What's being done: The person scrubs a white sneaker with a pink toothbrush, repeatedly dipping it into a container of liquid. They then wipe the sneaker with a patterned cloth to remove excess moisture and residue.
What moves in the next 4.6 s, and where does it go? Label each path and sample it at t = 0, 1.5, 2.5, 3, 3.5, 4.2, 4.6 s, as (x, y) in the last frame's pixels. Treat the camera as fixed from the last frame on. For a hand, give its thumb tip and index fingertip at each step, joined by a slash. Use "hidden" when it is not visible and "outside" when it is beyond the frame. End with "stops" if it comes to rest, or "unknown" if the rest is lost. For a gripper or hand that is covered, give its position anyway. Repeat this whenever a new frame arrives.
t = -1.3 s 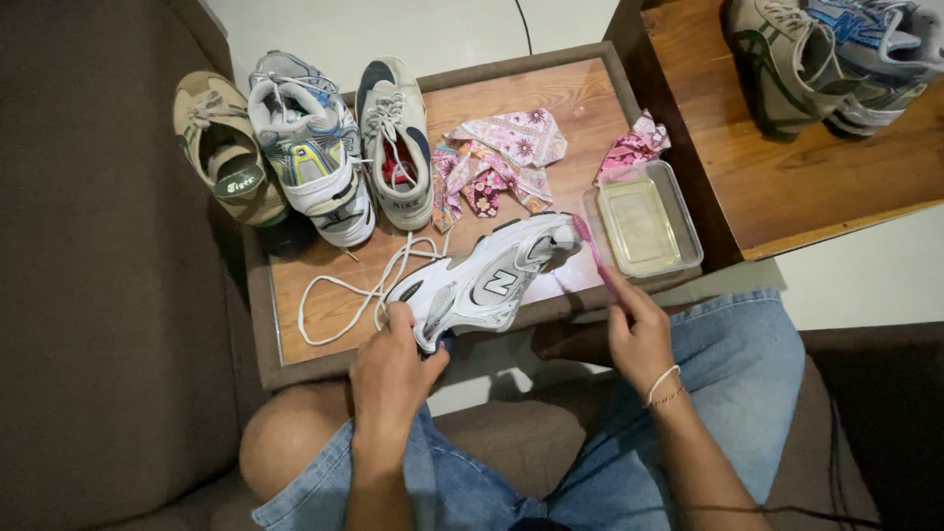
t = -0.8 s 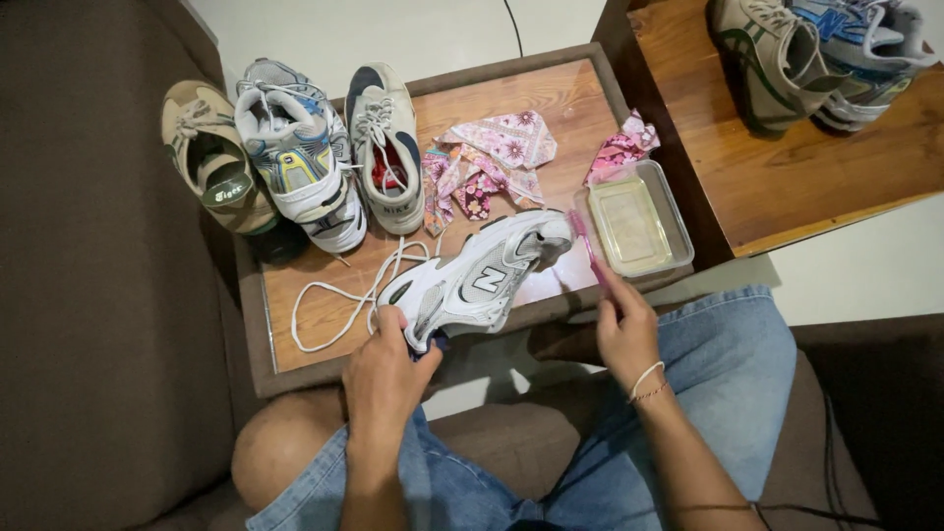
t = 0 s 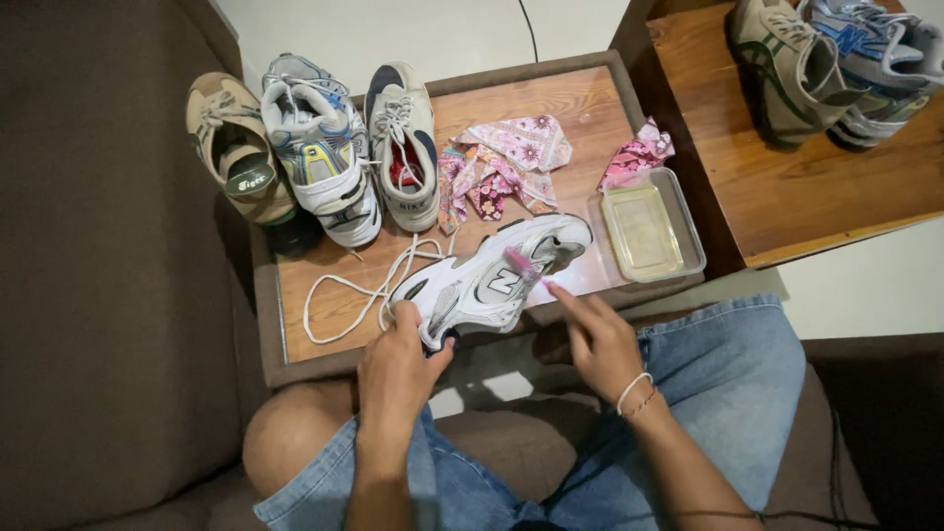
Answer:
pink toothbrush: (541, 279) (508, 296) (506, 296) (536, 292) (585, 258) (662, 258) (661, 258)
right hand: (573, 320)/(551, 289) (539, 342)/(514, 309) (536, 337)/(515, 313) (563, 337)/(543, 312) (606, 312)/(592, 266) (666, 295)/(664, 261) (662, 293)/(663, 259)

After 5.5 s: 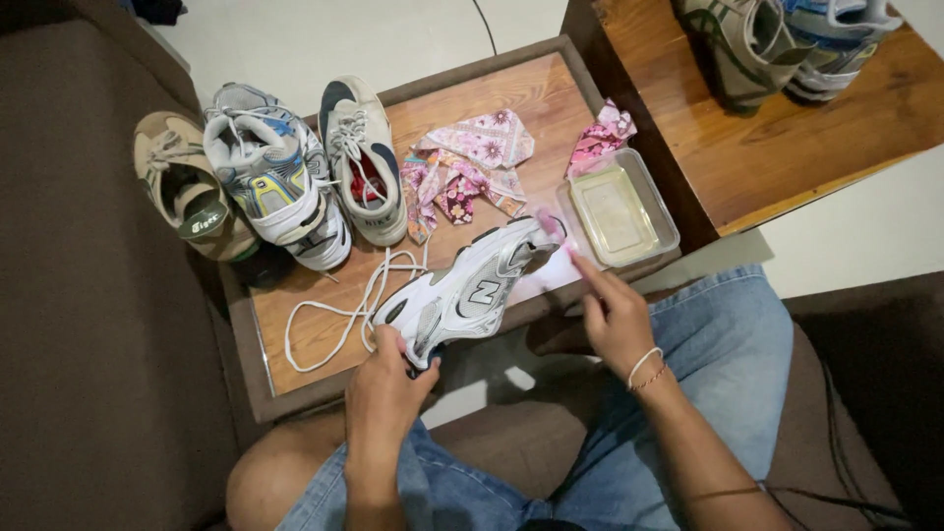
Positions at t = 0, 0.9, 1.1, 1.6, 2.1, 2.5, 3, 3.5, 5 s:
pink toothbrush: (568, 246) (549, 252) (513, 296) (504, 309) (517, 281) (543, 271) (553, 259) (514, 294) (504, 302)
right hand: (594, 299)/(574, 255) (581, 299)/(559, 261) (549, 329)/(521, 297) (538, 339)/(511, 319) (552, 320)/(527, 288) (571, 315)/(551, 275) (578, 303)/(561, 264) (547, 330)/(523, 302) (542, 332)/(518, 304)

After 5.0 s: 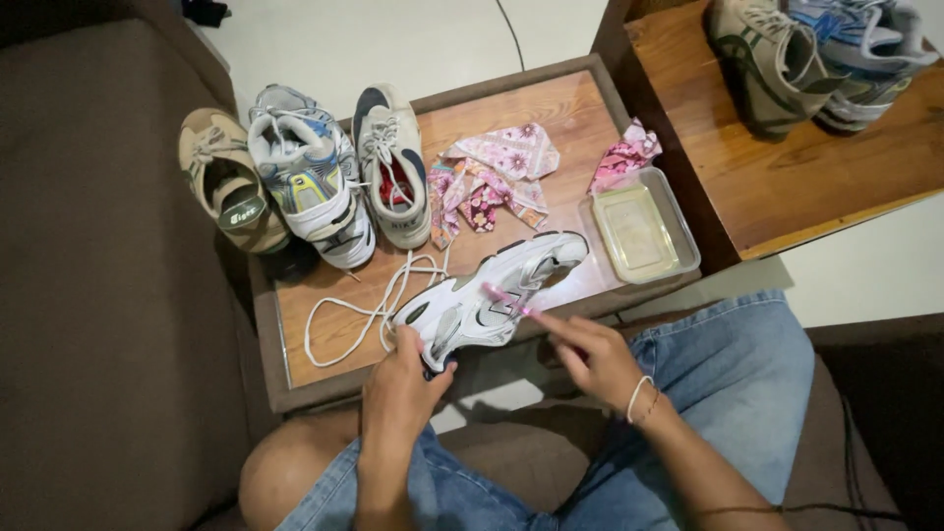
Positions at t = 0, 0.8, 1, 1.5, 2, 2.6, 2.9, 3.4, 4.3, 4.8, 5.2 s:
pink toothbrush: (522, 310) (574, 269) (579, 264) (651, 248) (655, 253) (559, 281) (535, 298) (545, 281) (528, 295) (502, 333) (663, 249)
left hand: (451, 369)/(416, 354) (450, 366)/(415, 355) (450, 365)/(416, 353) (451, 366)/(415, 354) (451, 366)/(415, 355) (452, 365)/(415, 353) (451, 366)/(415, 353) (450, 364)/(417, 350) (450, 370)/(417, 354) (449, 369)/(416, 354) (418, 382)/(415, 354)
right hand: (558, 342)/(537, 312) (600, 318)/(581, 278) (600, 311)/(588, 272) (656, 290)/(652, 252) (655, 285)/(655, 253) (578, 325)/(567, 288) (565, 337)/(542, 306) (572, 327)/(556, 288) (563, 341)/(538, 299) (547, 361)/(514, 332) (666, 285)/(664, 251)

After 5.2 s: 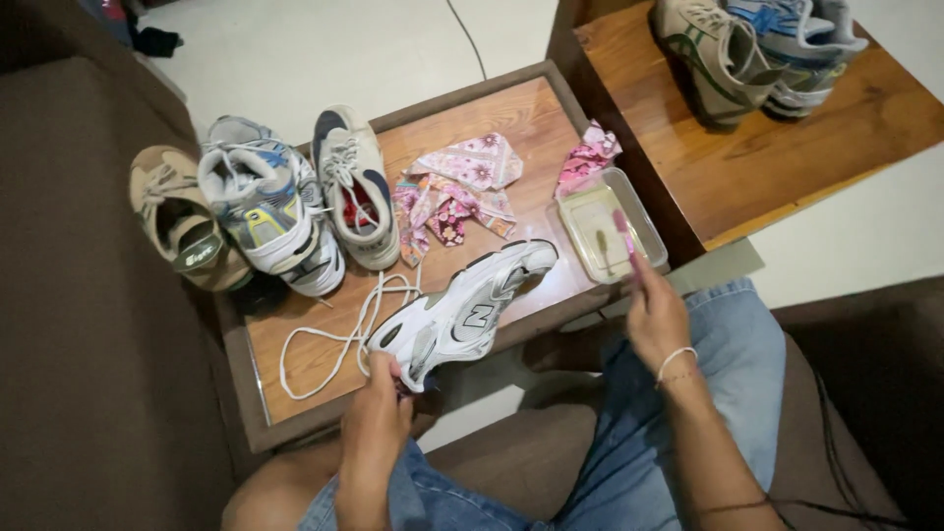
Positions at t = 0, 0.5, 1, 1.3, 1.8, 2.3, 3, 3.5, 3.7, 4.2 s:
pink toothbrush: (630, 248) (620, 256) (466, 342) (460, 331) (449, 341) (478, 352) (531, 283) (523, 299) (518, 306) (543, 278)
right hand: (636, 283)/(631, 250) (624, 292)/(622, 256) (518, 373)/(476, 346) (502, 366)/(472, 338) (491, 374)/(460, 351) (530, 375)/(492, 357) (566, 329)/(543, 290) (558, 334)/(533, 305) (555, 341)/(526, 309) (567, 324)/(553, 283)

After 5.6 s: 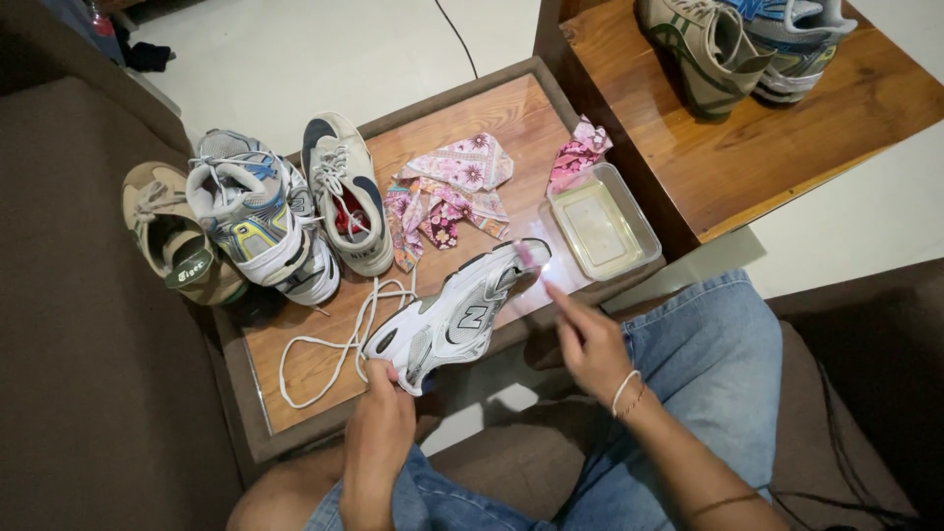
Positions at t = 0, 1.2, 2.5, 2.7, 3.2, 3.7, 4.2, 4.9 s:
white New Balance sneaker: (454, 313) (453, 320) (448, 311) (445, 297) (432, 272) (449, 282) (458, 303) (467, 310)
pink toothbrush: (543, 277) (426, 362) (479, 320) (597, 247) (614, 245) (564, 276) (510, 312) (537, 284)
left hand: (392, 396)/(391, 383) (398, 394)/(395, 383) (421, 377)/(361, 335) (410, 360)/(362, 336) (430, 338)/(409, 318) (400, 316)/(399, 350) (401, 324)/(405, 351) (419, 337)/(415, 366)
right hand: (561, 323)/(548, 284) (493, 381)/(459, 358) (532, 342)/(508, 319) (620, 281)/(613, 247) (625, 282)/(621, 248) (582, 312)/(569, 283) (553, 344)/(530, 322) (577, 315)/(556, 290)

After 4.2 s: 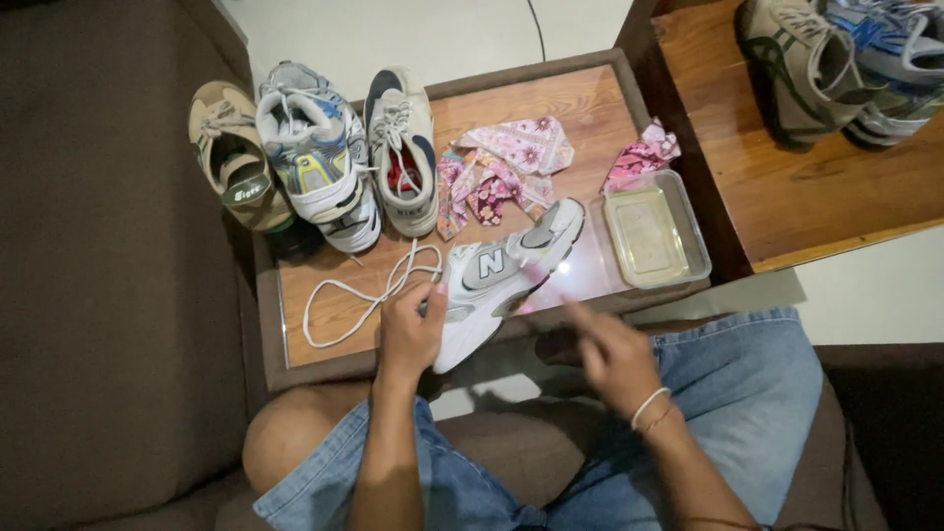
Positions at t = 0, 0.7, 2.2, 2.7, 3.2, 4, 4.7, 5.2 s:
white New Balance sneaker: (499, 277) (508, 285) (503, 268) (499, 272) (497, 274) (486, 271) (477, 257) (482, 236)
pink toothbrush: (558, 294) (587, 271) (568, 267) (558, 275) (573, 290) stops
light pink patterned cloth: (504, 167) (504, 167) (504, 167) (504, 167) (502, 159) (543, 303) (484, 270) (507, 189)
left hand: (440, 285)/(436, 313) (456, 301)/(445, 329) (556, 316)/(533, 337) (546, 344)/(529, 323) (546, 348)/(528, 348) (526, 342)/(521, 356) (445, 279)/(450, 293) (487, 252)/(470, 281)
right hand: (583, 337)/(566, 311) (614, 314)/(599, 284) (585, 287)/(588, 275) (575, 292)/(586, 279) (514, 174)/(527, 142) (558, 302)/(529, 290) (495, 315)/(481, 291) (521, 215)/(504, 199)

